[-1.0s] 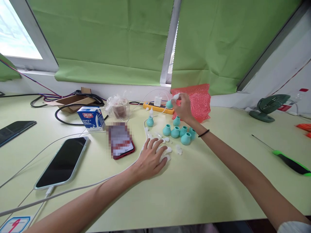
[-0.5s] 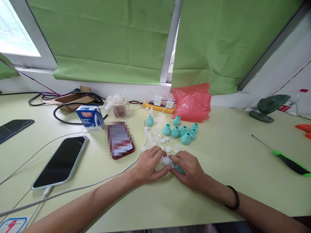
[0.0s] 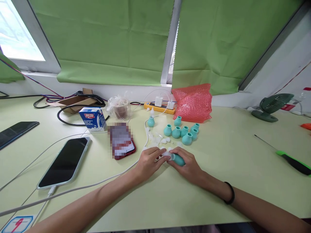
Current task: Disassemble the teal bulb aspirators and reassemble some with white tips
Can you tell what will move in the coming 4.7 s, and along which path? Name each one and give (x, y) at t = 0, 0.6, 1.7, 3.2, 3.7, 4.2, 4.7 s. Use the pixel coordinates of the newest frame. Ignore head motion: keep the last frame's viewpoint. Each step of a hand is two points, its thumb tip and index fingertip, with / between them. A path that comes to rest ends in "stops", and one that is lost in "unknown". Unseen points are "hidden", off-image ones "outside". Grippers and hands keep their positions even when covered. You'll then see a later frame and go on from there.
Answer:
left hand: (169, 158)/(168, 152) (164, 153)/(167, 149) (165, 156)/(166, 155) (166, 158)/(168, 156) (162, 154)/(165, 156) (166, 159)/(163, 161) (167, 157)/(168, 151)

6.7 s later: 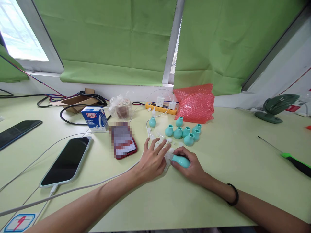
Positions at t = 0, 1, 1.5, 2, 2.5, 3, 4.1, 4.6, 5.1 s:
teal rubber bulb: (182, 162) (182, 165) (179, 171) (178, 180) (189, 161) (185, 145) hidden (166, 122) (166, 122)
teal rubber bulb: (153, 122) (153, 122) (153, 122) (153, 122) (153, 122) (153, 122) (152, 123) (180, 146) (180, 161)
clear nozzle with white tip: (170, 156) (172, 162) hidden hidden hidden hidden hidden (173, 127) hidden
clear nozzle with white tip: (154, 113) (154, 113) (154, 113) (154, 113) (154, 113) (154, 113) (152, 114) (173, 128) (167, 153)
left hand: (163, 158)/(172, 145) (169, 168)/(172, 157) (167, 161)/(167, 163) (171, 167)/(164, 173) (171, 167)/(168, 153) (171, 165)/(174, 149) (168, 165)/(174, 157) (163, 157)/(163, 157) (166, 153)/(163, 151)
right hand: (173, 162)/(175, 156) (173, 168)/(174, 161) (171, 173)/(173, 172) (171, 183)/(171, 181) (182, 164)/(181, 160) (181, 148)/(180, 141) (152, 119)/(154, 119) (174, 139)/(180, 137) (171, 161)/(176, 157)

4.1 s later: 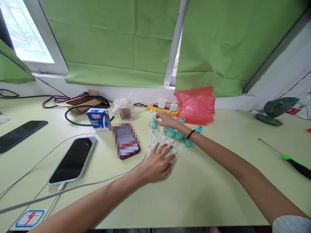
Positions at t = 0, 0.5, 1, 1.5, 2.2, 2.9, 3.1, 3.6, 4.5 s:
teal rubber bulb: (154, 124) (182, 147) (182, 161) (183, 161) (183, 162) (184, 161) (184, 161) (188, 156) (185, 176)
clear nozzle with white tip: (155, 115) (176, 130) (170, 154) (171, 151) (172, 154) (172, 154) (172, 154) (178, 148) hidden
left hand: (170, 165)/(176, 157) (166, 157)/(165, 157) (169, 153)/(165, 152) (166, 153)/(170, 146) (169, 156)/(172, 157) (168, 154)/(171, 155) (166, 155)/(169, 156) (162, 146)/(164, 146) (176, 171)/(167, 179)
right hand: (154, 120)/(156, 120) (176, 140)/(182, 138) (173, 161)/(178, 158) (175, 157)/(178, 155) (174, 158)/(177, 159) (175, 159)/(178, 159) (175, 159)/(178, 160) (181, 150)/(185, 151) (176, 186)/(180, 179)

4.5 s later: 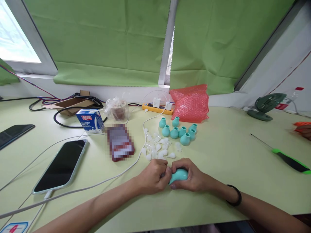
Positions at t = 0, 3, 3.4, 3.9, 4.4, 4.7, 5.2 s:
teal rubber bulb: (179, 175) (183, 125) stops
left hand: (170, 171)/(161, 180) (209, 229)/(207, 212) (194, 196)/(195, 196) unknown
right hand: (170, 186)/(174, 179) (147, 140)/(143, 132) (146, 139)/(145, 137) (159, 156)/(152, 153) (160, 166)/(154, 160) (160, 159)/(158, 158) (171, 157)/(170, 155)

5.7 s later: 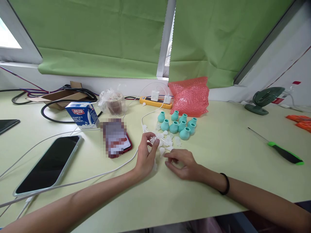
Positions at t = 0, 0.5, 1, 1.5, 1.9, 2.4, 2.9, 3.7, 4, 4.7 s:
clear plastic nozzle: (153, 141) (153, 141) (154, 142) (162, 146) (166, 150) (165, 150) (165, 149) stops
left hand: (157, 140)/(156, 138) (156, 140)/(156, 138) (157, 142)/(155, 139) (165, 149)/(165, 144) (166, 153)/(169, 146) (167, 153)/(170, 146) (167, 152)/(169, 145) stops
right hand: (168, 164)/(164, 160) (165, 159)/(161, 152) (163, 154)/(159, 148) (170, 147)/(167, 146) (175, 150)/(172, 147) (173, 150)/(169, 147) (173, 150)/(168, 144) (171, 153)/(167, 143) (171, 154)/(167, 143) (170, 156)/(166, 144)

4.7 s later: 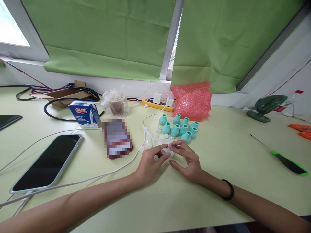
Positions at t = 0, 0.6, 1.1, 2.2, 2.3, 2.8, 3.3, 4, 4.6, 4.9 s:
clear plastic nozzle: (166, 151) (167, 153) (168, 155) (168, 156) (168, 156) (167, 156) (170, 153) (206, 123) (193, 129) (193, 129)
left hand: (169, 154)/(171, 147) (169, 159)/(173, 151) (172, 160)/(173, 151) (171, 161)/(173, 153) (171, 161)/(173, 154) (171, 161)/(171, 156) (172, 158)/(171, 150) (164, 158)/(170, 155) (164, 159)/(172, 156) (164, 159)/(172, 157)
right hand: (172, 160)/(168, 147) (172, 158)/(170, 150) (173, 158)/(172, 151) (173, 160)/(172, 153) (172, 160)/(172, 154) (172, 160)/(170, 153) (174, 158)/(172, 150) (203, 125)/(205, 118) (190, 128)/(190, 129) (190, 128)/(191, 129)

